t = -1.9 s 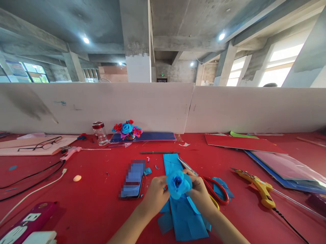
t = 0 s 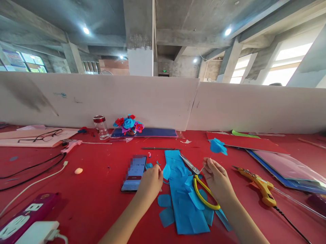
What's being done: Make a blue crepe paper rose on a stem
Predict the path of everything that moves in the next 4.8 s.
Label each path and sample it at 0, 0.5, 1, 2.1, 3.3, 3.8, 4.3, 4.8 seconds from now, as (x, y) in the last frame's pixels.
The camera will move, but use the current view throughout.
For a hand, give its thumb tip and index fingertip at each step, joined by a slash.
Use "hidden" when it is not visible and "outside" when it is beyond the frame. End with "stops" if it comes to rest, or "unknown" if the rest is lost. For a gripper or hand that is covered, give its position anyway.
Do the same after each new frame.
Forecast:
blue crepe paper rose on a stem: (218, 146) (202, 148) (197, 150) (192, 153) (197, 152) (198, 160) (195, 158) (185, 160)
left hand: (162, 172)/(163, 176) (169, 177)/(170, 171) (179, 190)/(178, 179) (170, 165)/(167, 162) (180, 194)/(180, 184) (179, 196)/(177, 192) (171, 188)/(172, 180) (172, 183)/(170, 171)
right hand: (208, 160)/(206, 160) (203, 161)/(199, 160) (200, 162)/(195, 163) (194, 164)/(190, 166) (194, 164)/(188, 164) (192, 168)/(191, 169) (195, 165)/(194, 167) (189, 169)/(186, 172)

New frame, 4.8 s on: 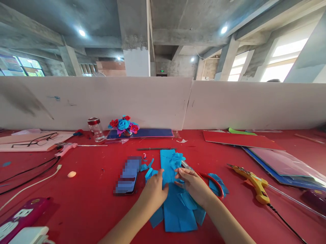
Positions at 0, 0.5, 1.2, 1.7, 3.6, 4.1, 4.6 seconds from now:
blue crepe paper rose on a stem: (177, 161) (180, 156) (187, 150) (195, 153) (183, 193) stops
blue crepe paper sheet: (175, 198) (172, 193) (164, 179) (178, 193) (175, 212) stops
left hand: (166, 184)/(164, 172) (167, 179)/(170, 168) (162, 166)/(165, 160) (180, 191)/(171, 185) (179, 182)/(183, 187) (179, 181)/(183, 186) (178, 181)/(183, 184)
right hand: (181, 169)/(178, 173) (184, 166)/(180, 168) (187, 163)/(185, 166) (180, 169)/(182, 168) (174, 186)/(169, 178) (175, 188)/(171, 182) (177, 188)/(182, 194)

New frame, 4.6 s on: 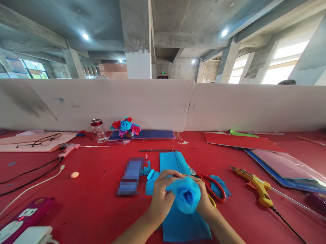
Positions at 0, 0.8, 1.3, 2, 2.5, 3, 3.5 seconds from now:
blue crepe paper rose on a stem: (186, 195) (188, 187) (200, 193) (184, 177) (190, 191) (163, 157) (160, 152)
left hand: (180, 183)/(185, 185) (178, 179)/(185, 186) (181, 181)/(182, 184) (178, 176)/(180, 187) (182, 182)/(180, 190) (166, 165)/(170, 171) (161, 162)/(161, 165)
right hand: (180, 189)/(184, 195) (183, 185)/(193, 195) (180, 182)/(184, 188) (181, 186)/(181, 195) (180, 186)/(188, 194) (186, 172)/(190, 167) (187, 180)/(190, 173)

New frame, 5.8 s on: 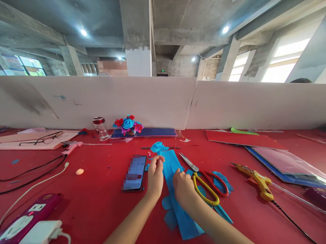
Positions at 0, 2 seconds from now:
scissors with red and yellow handles: (203, 178) (235, 202)
right hand: (180, 181)/(177, 175) (232, 196)/(228, 225)

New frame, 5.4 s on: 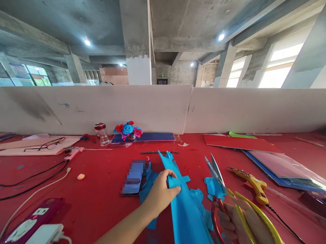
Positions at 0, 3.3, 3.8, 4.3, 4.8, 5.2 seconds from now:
blue crepe paper sheet: (182, 203) (163, 171) (162, 168) (168, 162) (179, 188) (179, 187)
scissors with red and yellow handles: (228, 198) (210, 188) (211, 193) stops
left hand: (179, 186)/(176, 179) (156, 159)/(155, 151) (154, 159)/(151, 149) unknown
right hand: (224, 203)/(224, 214) (214, 194)/(217, 202) (168, 230)/(163, 219) (183, 176)/(179, 185) (188, 171)/(184, 167) (190, 172)/(187, 176)

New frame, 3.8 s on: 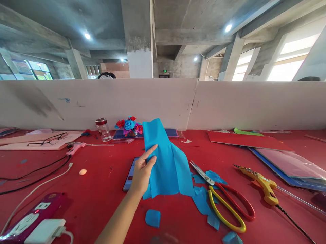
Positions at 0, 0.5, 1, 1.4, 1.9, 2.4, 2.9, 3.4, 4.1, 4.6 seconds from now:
blue crepe paper sheet: (166, 165) (171, 159) (183, 187) (183, 185) (189, 185) (202, 208) (184, 202) (179, 196) (183, 194) (183, 176)
right hand: (171, 228)/(166, 217) (188, 174)/(183, 183) (193, 169)/(188, 165) (195, 170)/(192, 173) (194, 176)/(190, 169) (206, 184)/(203, 185) (197, 179)/(196, 180) (195, 174)/(194, 172) (200, 170)/(200, 174) (204, 180)/(199, 173)

